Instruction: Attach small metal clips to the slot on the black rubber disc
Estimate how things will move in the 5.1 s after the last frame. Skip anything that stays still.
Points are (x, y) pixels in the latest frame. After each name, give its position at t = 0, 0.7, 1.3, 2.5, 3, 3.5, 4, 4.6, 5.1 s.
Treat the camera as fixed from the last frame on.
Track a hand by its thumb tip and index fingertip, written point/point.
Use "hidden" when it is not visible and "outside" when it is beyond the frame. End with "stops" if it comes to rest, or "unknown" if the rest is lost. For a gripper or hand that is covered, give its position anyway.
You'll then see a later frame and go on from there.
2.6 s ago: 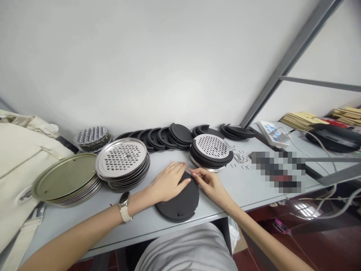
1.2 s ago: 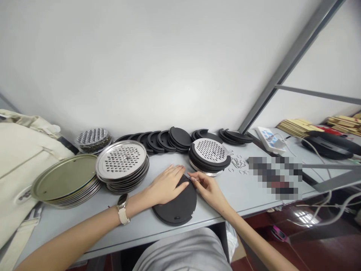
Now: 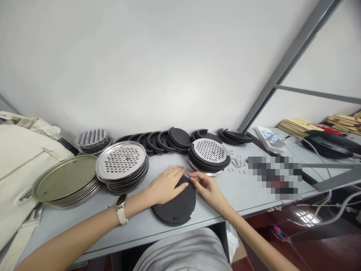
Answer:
right hand: (191, 178)/(187, 176) (191, 178)/(186, 178) (191, 179)/(188, 182) (193, 181)/(189, 178) (193, 181)/(187, 178) (192, 180)/(191, 181) (194, 180)/(192, 183) (196, 183)/(194, 183) (199, 189)/(201, 192)

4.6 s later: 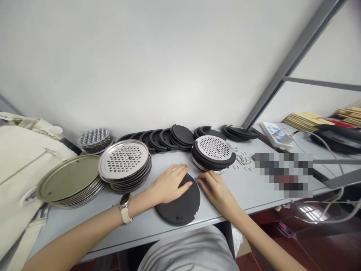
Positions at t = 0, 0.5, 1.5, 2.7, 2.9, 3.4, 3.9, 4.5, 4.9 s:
small metal clip: hidden (200, 188) (207, 178) (200, 177) (199, 178) (197, 180) (195, 178) (193, 176) (193, 176)
right hand: (201, 181)/(198, 181) (203, 187)/(206, 190) (208, 173)/(212, 183) (203, 182)/(206, 183) (202, 180)/(205, 182) (201, 183)/(202, 179) (199, 179)/(198, 178) (197, 180)/(194, 177) (198, 180)/(195, 179)

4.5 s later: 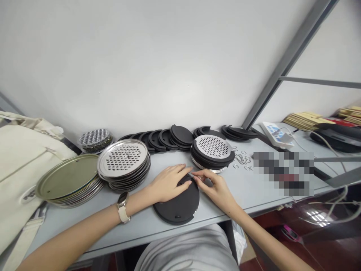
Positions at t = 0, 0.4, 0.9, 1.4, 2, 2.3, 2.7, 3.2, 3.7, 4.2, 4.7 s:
left hand: (190, 182)/(192, 169) (189, 182)/(192, 172) (190, 182)/(192, 173) (190, 182)/(192, 176) (190, 182)/(191, 171) (180, 175)/(187, 171) (179, 178)/(183, 177) stops
right hand: (196, 178)/(192, 175) (196, 178)/(193, 177) (200, 177)/(198, 185) (193, 180)/(195, 179) (198, 177)/(195, 175) (195, 176)/(193, 177) (191, 174)/(192, 177) (191, 173)/(193, 178) (191, 175)/(193, 178) (191, 174)/(197, 182) (190, 173)/(198, 182)

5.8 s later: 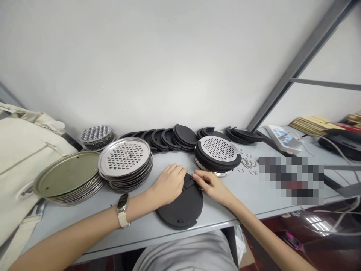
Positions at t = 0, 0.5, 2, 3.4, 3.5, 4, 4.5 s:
small metal clip: (192, 176) (194, 178) (195, 178) (196, 183) stops
left hand: (181, 178)/(186, 178) (181, 178)/(186, 179) (182, 178)/(188, 178) (184, 174)/(181, 178) (183, 174)/(181, 178) (184, 176)/(180, 179) (184, 171)/(183, 175)
right hand: (193, 175)/(204, 183) (194, 176)/(206, 184) (196, 177)/(207, 186) (196, 181)/(206, 192) stops

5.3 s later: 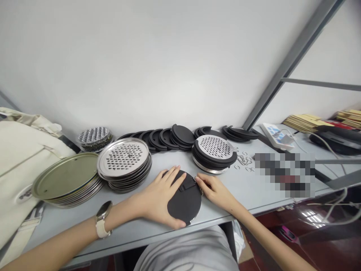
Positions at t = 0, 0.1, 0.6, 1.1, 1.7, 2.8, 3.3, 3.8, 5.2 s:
black rubber disc: (178, 198) (178, 198) (178, 198) (178, 199) (179, 199) (177, 197) (178, 197) hidden (174, 186)

